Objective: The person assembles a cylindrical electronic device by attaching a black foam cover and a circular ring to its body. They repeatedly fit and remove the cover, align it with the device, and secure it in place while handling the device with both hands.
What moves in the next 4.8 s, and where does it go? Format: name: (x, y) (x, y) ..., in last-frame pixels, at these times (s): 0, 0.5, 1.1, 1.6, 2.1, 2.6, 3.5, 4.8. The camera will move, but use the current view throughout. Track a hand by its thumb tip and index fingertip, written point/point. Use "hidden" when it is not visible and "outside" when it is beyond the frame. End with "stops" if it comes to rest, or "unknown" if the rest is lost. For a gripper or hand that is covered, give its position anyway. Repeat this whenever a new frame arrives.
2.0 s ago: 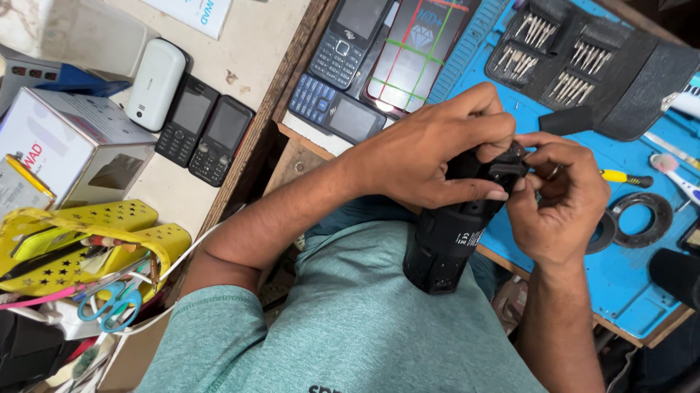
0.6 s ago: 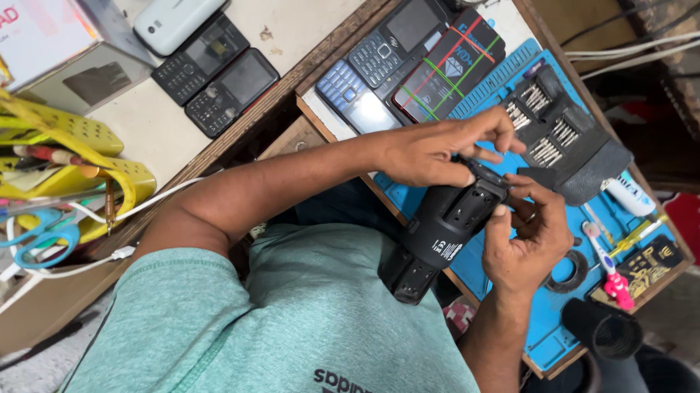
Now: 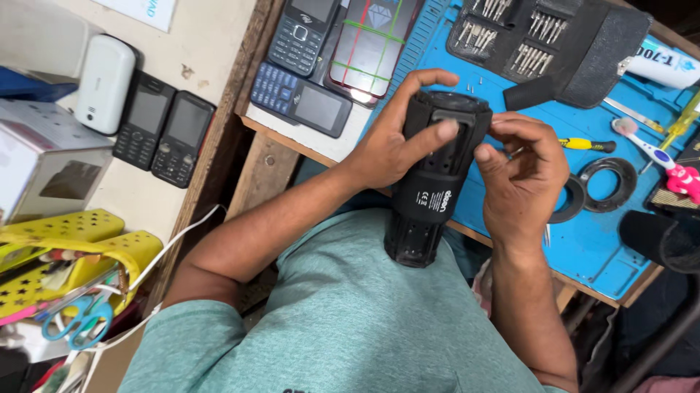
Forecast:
black cylindrical speaker body: (435, 177) (407, 94) (419, 83) (426, 82) (421, 84) (421, 99) (422, 123) (409, 115)
left hand: (452, 132)/(451, 84) (364, 2)/outside (368, 7)/outside (371, 28)/outside (364, 41)/outside (367, 108)/outside (291, 108)/(361, 35) (285, 38)/(340, 19)
right hand: (475, 147)/(494, 136) (479, 174)/(464, 136) (476, 180)/(473, 121) (497, 169)/(488, 119) (494, 170)/(486, 120) (443, 202)/(496, 119) (449, 187)/(496, 124) (466, 198)/(550, 120)

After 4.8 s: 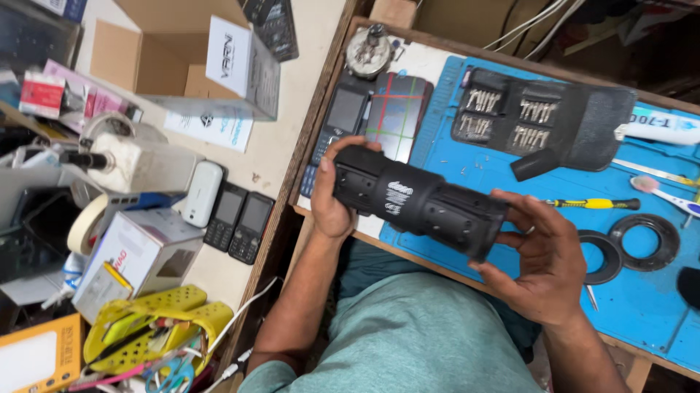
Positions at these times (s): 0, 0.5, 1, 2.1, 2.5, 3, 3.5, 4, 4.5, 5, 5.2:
black cylindrical speaker body: (416, 201) (425, 197) (434, 189) (466, 213) (427, 233) (445, 236) (461, 246) (463, 246) (455, 244) stops
left hand: (322, 159)/(362, 139) (327, 154)/(375, 143) (376, 232)/(345, 135) (453, 280)/(430, 168) (390, 250)/(377, 177) (386, 234)/(392, 168) (408, 273)/(399, 203) (419, 276)/(434, 237) (421, 272)/(436, 234) stops
right hand: (476, 265)/(528, 197) (477, 257)/(525, 182) (506, 224)/(534, 153) (514, 256)/(527, 183) (479, 282)/(514, 216) (502, 287)/(540, 239) (506, 304)/(548, 224) (491, 274)/(502, 244) (482, 280)/(474, 250) (485, 281)/(476, 248) (472, 271)/(478, 242)

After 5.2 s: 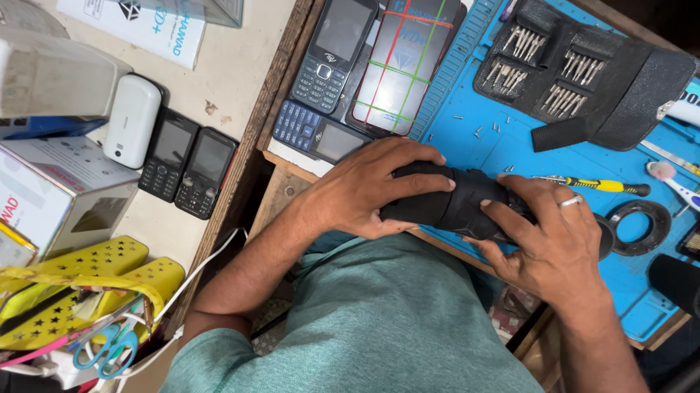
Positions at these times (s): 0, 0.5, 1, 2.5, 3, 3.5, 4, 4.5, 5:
black cylindrical speaker body: (462, 202) (473, 203) (470, 202) (492, 205) (491, 202) (497, 201) (495, 202) (483, 196) (482, 194)
glossy black plastic ring: (637, 227) (637, 227) (637, 227) (637, 227) (639, 222) (639, 226) (640, 226) (648, 223) (656, 220)
left hand: (417, 235)/(449, 186) (422, 232)/(463, 206) (424, 236)/(461, 199) (439, 206)/(477, 193) (441, 202)/(478, 193) (438, 225)/(489, 187) (438, 222)/(488, 190) (431, 243)/(460, 144) (429, 229)/(456, 157)
right hand: (471, 233)/(490, 205) (467, 235)/(494, 219) (462, 236)/(486, 213) (524, 244)/(594, 207) (622, 214)/(657, 215) (607, 210)/(637, 211) (600, 207)/(630, 203) (608, 155)/(664, 136) (598, 194)/(659, 173)

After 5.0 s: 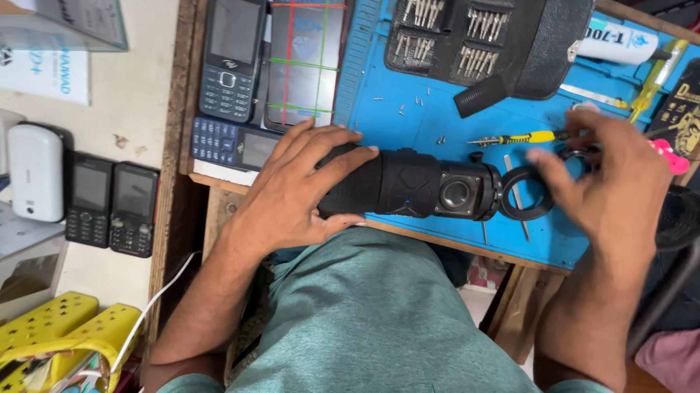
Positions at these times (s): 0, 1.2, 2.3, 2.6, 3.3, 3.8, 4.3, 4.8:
black cylindrical speaker body: (407, 183) (429, 186) (454, 199) (426, 213) (421, 214) (422, 222) (410, 196) (388, 164)
black fabric sleeve cover: (678, 218) (680, 230) (559, 235) (549, 207) (513, 203) (511, 220) (558, 194) (552, 166)
left hand: (365, 229)/(372, 151) (393, 225)/(416, 146) (423, 271)/(400, 171) (423, 282)/(401, 186) (430, 271)/(399, 179) (425, 274)/(417, 190) (402, 234)/(407, 154) (386, 189)/(391, 122)
right hand: (526, 154)/(576, 122) (618, 230)/outside (608, 287)/(540, 180) (592, 255)/(550, 169) (553, 246)/(538, 166) (504, 273)/(521, 164) (602, 238)/(557, 163) (573, 208)/(538, 184)

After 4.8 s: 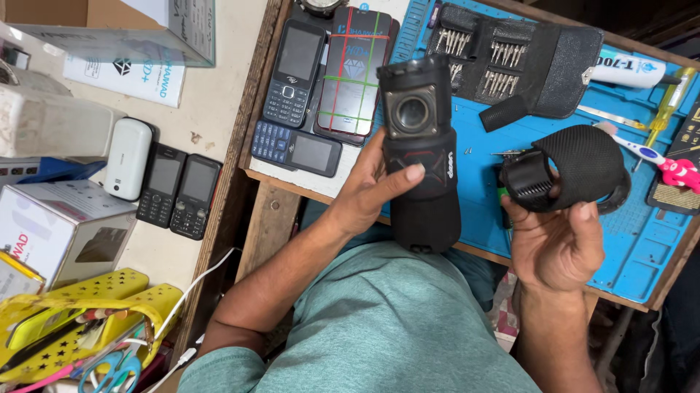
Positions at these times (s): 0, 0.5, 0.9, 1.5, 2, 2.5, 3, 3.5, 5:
black cylindrical speaker body: (420, 158) (438, 175) (449, 176) (460, 184) (461, 195) (463, 191) (455, 192) (461, 190) (466, 174)
black fabric sleeve cover: (565, 169) (558, 163) (558, 152) (557, 149) (552, 158) (555, 168) (551, 185) (591, 195) (633, 220)
left hand: (419, 173)/(424, 128) (442, 195)/(446, 145) (452, 202)/(455, 148) (462, 206)/(468, 164) (468, 213)/(465, 170) (468, 215)/(463, 148) (466, 216)/(451, 152) (471, 231)/(459, 143) (446, 181)/(482, 164)
right hand: (586, 205)/(554, 186) (584, 202)/(553, 171) (579, 201)/(575, 159) (577, 191)/(617, 114) (596, 179)/(602, 128) (568, 194)/(581, 123) (514, 229)/(597, 144) (570, 238)/(630, 150) (574, 242)/outside

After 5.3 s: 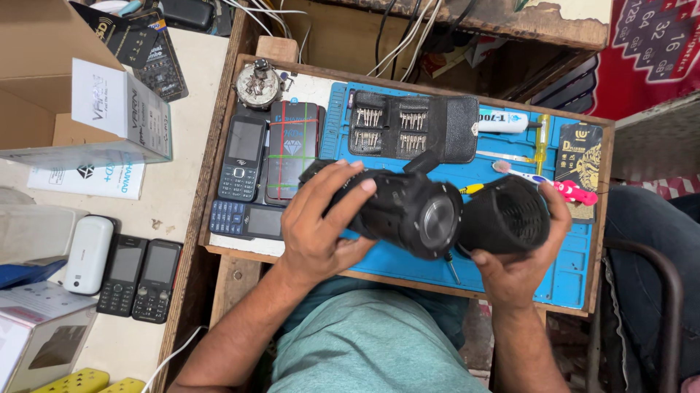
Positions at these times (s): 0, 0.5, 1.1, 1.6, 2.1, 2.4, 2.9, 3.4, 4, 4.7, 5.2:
black cylindrical speaker body: (383, 207) (396, 187) (384, 193) (382, 203) (380, 207) (390, 224) (396, 255) (394, 257) (339, 186) (365, 115) (335, 104)
black fabric sleeve cover: (504, 217) (513, 191) (517, 161) (507, 158) (496, 187) (492, 191) (453, 179) (445, 189) (518, 214) (499, 244) (383, 248)
left hand: (380, 223)/(370, 182) (396, 217)/(371, 159) (399, 227)/(373, 153) (394, 217)/(378, 161) (397, 218)/(376, 163) (406, 238)/(385, 187) (385, 250)/(384, 213) (398, 259)/(378, 210) (343, 178)/(352, 169) (380, 110)/(391, 103) (308, 80)/(355, 77)
right hand: (476, 254)/(540, 190) (565, 211)/(509, 176) (558, 188)/(505, 178) (545, 193)/(500, 192) (544, 202)/(492, 181) (501, 211)/(488, 167) (492, 207)/(444, 167) (479, 209)/(437, 181) (484, 233)/(534, 199) (476, 273)/(534, 208) (374, 275)/(392, 217)

